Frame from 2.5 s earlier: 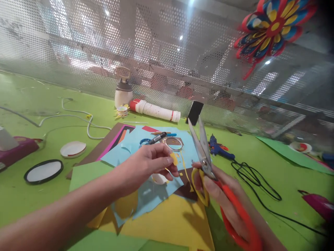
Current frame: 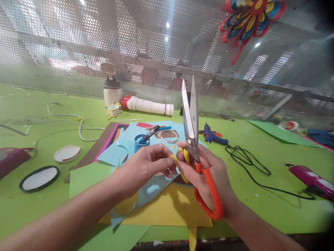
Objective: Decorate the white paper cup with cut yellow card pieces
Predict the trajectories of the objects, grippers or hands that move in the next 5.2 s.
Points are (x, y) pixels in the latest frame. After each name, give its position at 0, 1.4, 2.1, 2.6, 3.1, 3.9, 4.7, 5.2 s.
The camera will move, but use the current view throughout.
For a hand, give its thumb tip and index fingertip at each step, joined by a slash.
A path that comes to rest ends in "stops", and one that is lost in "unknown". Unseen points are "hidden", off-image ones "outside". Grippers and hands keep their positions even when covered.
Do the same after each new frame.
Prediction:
large scissors with red and yellow handles: (194, 153) (186, 163) (184, 165) (185, 167) (183, 165) (205, 158) (209, 157) (207, 161)
small yellow card piece: (174, 159) (160, 138) (160, 138) (161, 138) (160, 139) (165, 156) hidden hidden
left hand: (178, 160)/(177, 165) (163, 137)/(159, 143) (162, 137)/(158, 142) (162, 137)/(159, 143) (163, 138)/(159, 144) (167, 155)/(164, 159) (159, 153)/(158, 157) (162, 155)/(159, 159)
right hand: (178, 163)/(178, 148) (185, 178)/(178, 172) (185, 182)/(172, 167) (184, 181)/(172, 170) (183, 179)/(173, 169) (196, 160)/(196, 156) (210, 161)/(209, 152) (205, 154)/(205, 148)

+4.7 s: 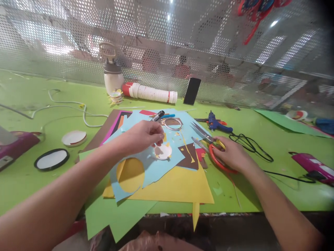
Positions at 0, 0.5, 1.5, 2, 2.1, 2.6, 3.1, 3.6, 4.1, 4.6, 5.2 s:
large scissors with red and yellow handles: (212, 143) (211, 146) (228, 146) (213, 146) (215, 145) (231, 133) (196, 146) (188, 146) (182, 148) (181, 148) (177, 150)
small yellow card piece: hidden hidden (172, 142) (165, 122) (164, 119) (164, 118) (156, 111) (157, 106) stops
left hand: (164, 138)/(163, 141) (167, 139)/(164, 143) (175, 144)/(172, 147) (167, 121)/(163, 126) (166, 119)/(162, 124) (164, 118)/(161, 122) (153, 105)/(153, 108) (155, 108)/(157, 110) (159, 110)/(163, 109) (159, 111)/(162, 109) (158, 109)/(159, 111)
right hand: (214, 147)/(212, 139) (209, 139)/(209, 134) (173, 145)/(176, 149) (222, 153)/(217, 140) (223, 155)/(214, 139) (226, 143)/(222, 130) (186, 152)/(186, 147) (182, 154)/(177, 151) (176, 157)/(171, 153) (175, 156)/(170, 152) (176, 156)/(170, 149)

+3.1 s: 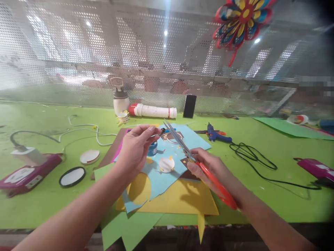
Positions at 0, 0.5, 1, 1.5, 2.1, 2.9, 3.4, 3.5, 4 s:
large scissors with red and yellow handles: (192, 158) (185, 158) (180, 159) (179, 160) (175, 161) (177, 161) stops
left hand: (156, 126)/(155, 128) (157, 128)/(159, 130) (160, 130)/(163, 129) (160, 131)/(163, 130) stops
right hand: (185, 163)/(186, 159) (181, 165)/(178, 163) (176, 168)/(173, 165) (176, 167)/(172, 164) stops

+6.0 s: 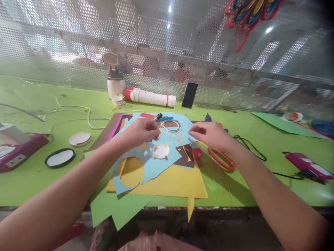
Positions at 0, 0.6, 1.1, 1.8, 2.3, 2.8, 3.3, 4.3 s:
blue hot glue gun: (209, 119) (211, 125) (214, 122) (184, 152) (176, 157) (187, 147) (194, 139) (198, 143)
left hand: (160, 134)/(158, 135) (152, 145)/(150, 147) (153, 150)/(155, 151) (152, 150)/(156, 151) (152, 150)/(156, 152) (142, 142)/(138, 146) (151, 146)/(147, 147) (154, 164)/(156, 149)
right hand: (190, 133)/(190, 135) (216, 127)/(216, 124) (216, 128)/(216, 121) (194, 163)/(186, 157) (187, 170)/(179, 162) (196, 162)/(188, 153) (198, 150)/(196, 152) (197, 155)/(198, 160)

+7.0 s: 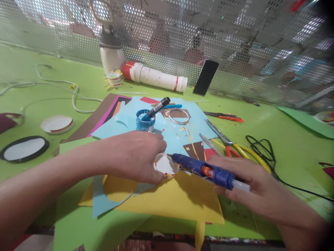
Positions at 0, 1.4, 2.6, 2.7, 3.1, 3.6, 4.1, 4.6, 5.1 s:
blue hot glue gun: (206, 171) (205, 173) (205, 173) (205, 174) (204, 174) (205, 174) (230, 140) (220, 119) (227, 116)
short white paper cup with yellow tabs: (166, 165) (165, 165) (165, 166) (165, 166) (164, 166) (165, 167) (165, 166) (157, 166) (156, 167)
left hand: (166, 176)/(156, 163) (169, 175)/(156, 162) (168, 176)/(156, 164) (168, 176)/(156, 164) (167, 177)/(155, 164) (168, 177)/(156, 164) (166, 176)/(155, 163) (152, 181)/(155, 156) (162, 106)/(170, 123)
right hand: (216, 188)/(207, 181) (213, 187)/(205, 180) (214, 189)/(206, 181) (213, 190)/(204, 182) (212, 190)/(202, 182) (215, 194)/(207, 185) (226, 157)/(224, 150) (223, 127)/(220, 120) (232, 123)/(229, 118)

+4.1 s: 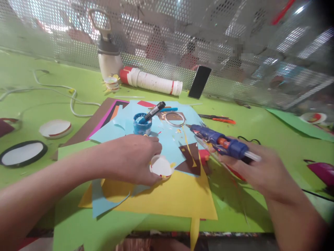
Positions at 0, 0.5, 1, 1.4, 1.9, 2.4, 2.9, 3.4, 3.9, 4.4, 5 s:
blue hot glue gun: (220, 142) (213, 122) (219, 119) (223, 123) stops
small yellow card piece: hidden hidden hidden (151, 140) (159, 136) (167, 131) (166, 132) (168, 145) (175, 152) (175, 165) (186, 155)
short white paper cup with yellow tabs: (161, 167) (154, 168) (153, 168) (153, 168) (153, 168) (153, 168) (153, 168) (153, 168) (153, 168) (156, 170) (166, 163)
left hand: (162, 176)/(152, 165) (149, 182)/(151, 159) (157, 112)/(165, 127) (157, 109)/(172, 121) (159, 113)/(179, 126) (167, 134)/(172, 143) (170, 138)/(170, 148) (167, 153)/(164, 162) (144, 160)/(159, 139) (161, 185)/(162, 145) (167, 172)/(173, 139)
right hand: (217, 157)/(216, 151) (215, 130)/(213, 123) (224, 125)/(221, 121) (176, 138)/(174, 144) (154, 145)/(150, 143) (170, 134)/(166, 132) (169, 137)/(165, 136) (172, 142)/(172, 147) (173, 153)/(177, 157) (174, 164)/(174, 166) (189, 151)/(189, 156)

